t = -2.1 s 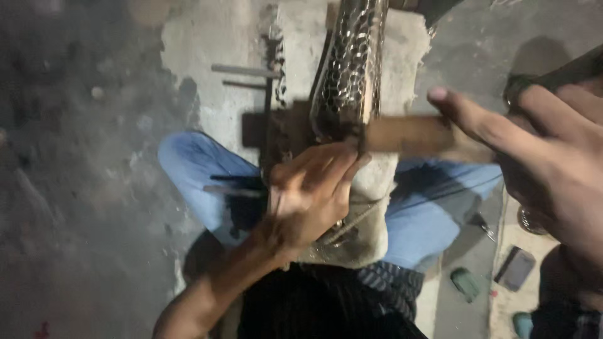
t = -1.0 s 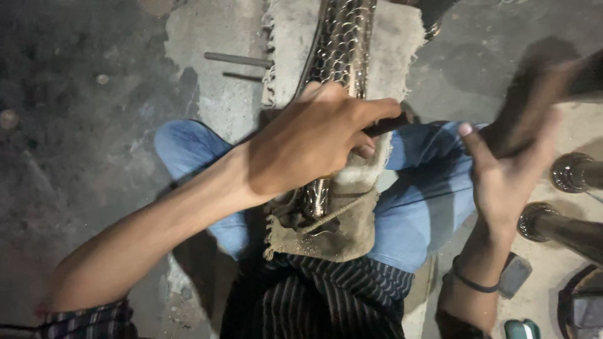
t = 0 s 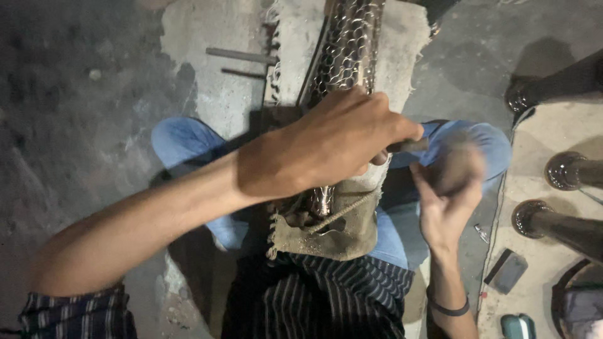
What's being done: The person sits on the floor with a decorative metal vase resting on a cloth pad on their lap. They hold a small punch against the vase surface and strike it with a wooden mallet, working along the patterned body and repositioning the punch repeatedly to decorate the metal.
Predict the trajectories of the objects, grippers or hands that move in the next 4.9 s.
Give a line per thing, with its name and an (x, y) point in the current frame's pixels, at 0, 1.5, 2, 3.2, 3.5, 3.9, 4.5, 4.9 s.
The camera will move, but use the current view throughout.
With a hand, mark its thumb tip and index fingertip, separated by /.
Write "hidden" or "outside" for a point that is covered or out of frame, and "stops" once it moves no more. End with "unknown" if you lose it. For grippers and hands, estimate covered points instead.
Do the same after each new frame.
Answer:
wooden mallet stick: (455, 165) (515, 110) (404, 82) (460, 114) (454, 111) (505, 121) (445, 171) (487, 150)
small metal punch: (403, 146) (385, 119) (329, 114) (365, 110) (371, 112) (377, 125) (378, 147) (359, 117)
left hand: (387, 137)/(416, 126) (360, 116)/(382, 107) (315, 131)/(330, 94) (350, 120)/(371, 97) (353, 130)/(371, 107) (352, 120)/(384, 102) (357, 135)/(387, 130) (343, 129)/(370, 105)
right hand: (419, 169)/(466, 143) (444, 145)/(506, 81) (444, 112)/(420, 34) (430, 141)/(454, 119) (453, 135)/(492, 117) (431, 142)/(508, 107) (418, 177)/(469, 157) (431, 152)/(467, 129)

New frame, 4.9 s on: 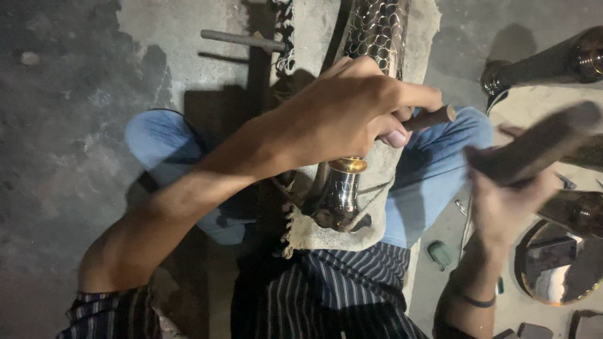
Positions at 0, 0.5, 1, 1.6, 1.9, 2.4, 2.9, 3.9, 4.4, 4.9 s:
wooden mallet stick: (537, 146) (548, 139) (534, 115) (474, 91) (444, 45) (407, 74) (470, 130) (468, 93) (538, 133) (476, 148)
small metal punch: (427, 120) (420, 120) (418, 117) (386, 112) (351, 95) (331, 101) (346, 97) (382, 114) (406, 128) (414, 141)
left hand: (408, 132)/(440, 107) (399, 130)/(436, 106) (381, 121)/(422, 101) (356, 112)/(379, 96) (336, 109)/(347, 76) (331, 111)/(334, 104) (350, 117)/(354, 95) (365, 128)/(384, 104) (381, 142)/(412, 117) (374, 140)/(419, 121)
right hand: (477, 148)/(513, 125) (499, 128)/(547, 117) (487, 115)/(545, 83) (469, 125)/(502, 81) (419, 78)/(425, 17) (427, 93)/(443, 25) (428, 125)/(453, 123) (496, 135)/(502, 97) (483, 138)/(532, 89) (467, 171)/(495, 129)

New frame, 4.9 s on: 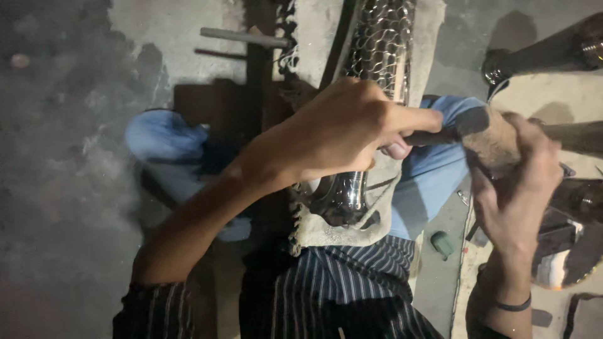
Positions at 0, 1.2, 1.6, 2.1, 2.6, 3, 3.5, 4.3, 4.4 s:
wooden mallet stick: (490, 141) (484, 109) (559, 76) outside (404, 31) (508, 99) (493, 137) (505, 169) (526, 179)
small metal punch: (430, 137) (383, 121) (368, 103) (326, 82) (318, 95) (385, 111) (425, 138) (420, 154) (417, 161)
left hand: (387, 137)/(435, 118) (369, 130)/(390, 119) (365, 108)/(372, 81) (330, 94)/(333, 77) (322, 104)/(325, 96) (389, 132)/(397, 101) (408, 139)/(444, 113) (397, 148)/(440, 133) (394, 147)/(437, 139)
right hand: (480, 164)/(511, 124) (516, 134)/(545, 87) (535, 89)/(533, 53) (420, 33)/outside (420, 46)/outside (454, 133)/(497, 92) (449, 156)/(480, 133) (485, 166)/(533, 159) (504, 171)/(564, 165)

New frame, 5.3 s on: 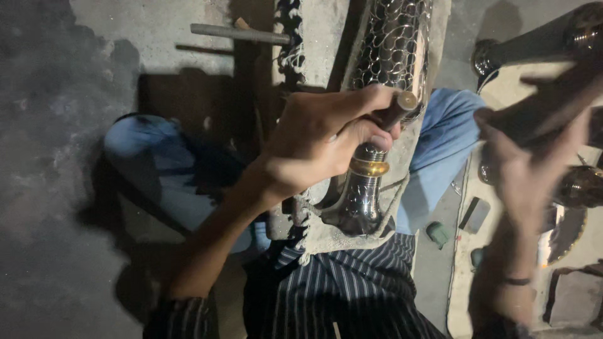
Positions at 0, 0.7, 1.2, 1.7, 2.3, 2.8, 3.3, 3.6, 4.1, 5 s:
wooden mallet stick: (551, 108) (587, 112) (552, 133) (557, 146) (542, 99) (486, 112) (503, 90) (457, 92) (440, 60) (311, 14)
small metal punch: (396, 111) (404, 120) (406, 139) (360, 99) (401, 128) (382, 133) (377, 125) (368, 128) (346, 108) (315, 89)
left hand: (386, 127)/(399, 101) (382, 136)/(405, 109) (385, 139)/(415, 122) (371, 107)/(387, 116) (373, 136)/(402, 119) (378, 136)/(395, 128) (369, 131)/(389, 119) (369, 122)/(381, 117) (361, 121)/(357, 120) (344, 103)/(335, 98)
right hand: (485, 122)/(535, 92) (526, 134)/(540, 76) (531, 160)/(540, 105) (486, 158)/(546, 129) (482, 112)/(506, 101) (491, 131)/(519, 91) (483, 113)/(491, 61) (477, 97)/(469, 43) (473, 53)/outside (389, 2)/outside

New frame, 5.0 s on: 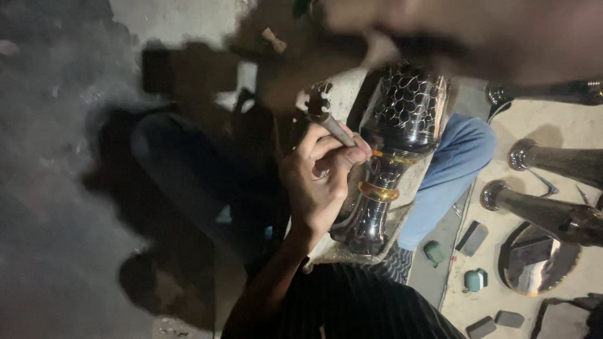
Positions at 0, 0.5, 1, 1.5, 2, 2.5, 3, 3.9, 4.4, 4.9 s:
wooden mallet stick: (339, 61) (364, 79) (567, 132) (522, 163) (550, 197) outside (540, 181) (520, 171) (556, 170) outside
small metal punch: (336, 130) (341, 136) (378, 185) (483, 195) (488, 199) (494, 189) (508, 181) (513, 185) (484, 179) (432, 196)
left hand: (361, 145)/(353, 140) (356, 154)/(349, 142) (407, 189)/(411, 174) (442, 190)/(487, 194) (453, 195)/(493, 200) (459, 182)/(496, 183) (464, 177)/(490, 174) (493, 168)/(533, 168) (459, 167)/(494, 167) (449, 191)/(461, 184)
right hand: (410, 63)/(397, 43) (423, 70)/(399, 22) (505, 153)/(577, 121) (482, 178)/(493, 172) (549, 198)/(599, 181) (567, 206)/outside (528, 207)/(571, 177) (498, 187)/(549, 178) (573, 202)/outside (568, 207)/outside

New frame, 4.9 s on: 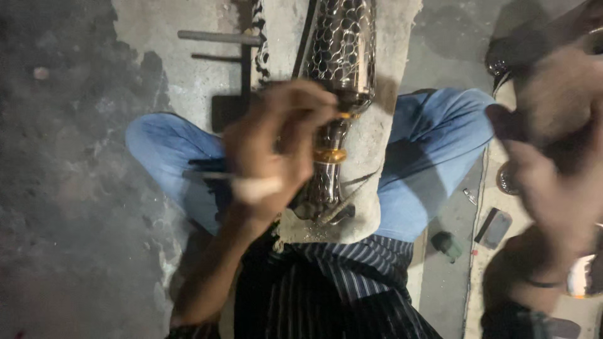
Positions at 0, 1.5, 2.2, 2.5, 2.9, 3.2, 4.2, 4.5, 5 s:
wooden mallet stick: (561, 104) (410, 94) (478, 106) (493, 105) (524, 109) (436, 61) (380, 31) (338, 79) (373, 56)
small metal punch: (301, 111) hidden (396, 112) (408, 109) (404, 109) (366, 96) (286, 103) hidden hidden
left hand: (323, 105)/(328, 93) (336, 136)/(349, 117) (372, 114)/(417, 100) (370, 115)/(415, 91) (371, 89)/(415, 83) (347, 97)/(369, 84) (290, 103)/(292, 100) (300, 112)/(306, 114) (314, 103)/(324, 107)
right hand: (495, 124)/(544, 76) (465, 101)/(443, 30) (430, 146)/(471, 117) (436, 140)/(493, 105) (466, 122)/(537, 88) (481, 109)/(469, 38) (431, 52)/outside (429, 43)/outside (500, 66)/outside

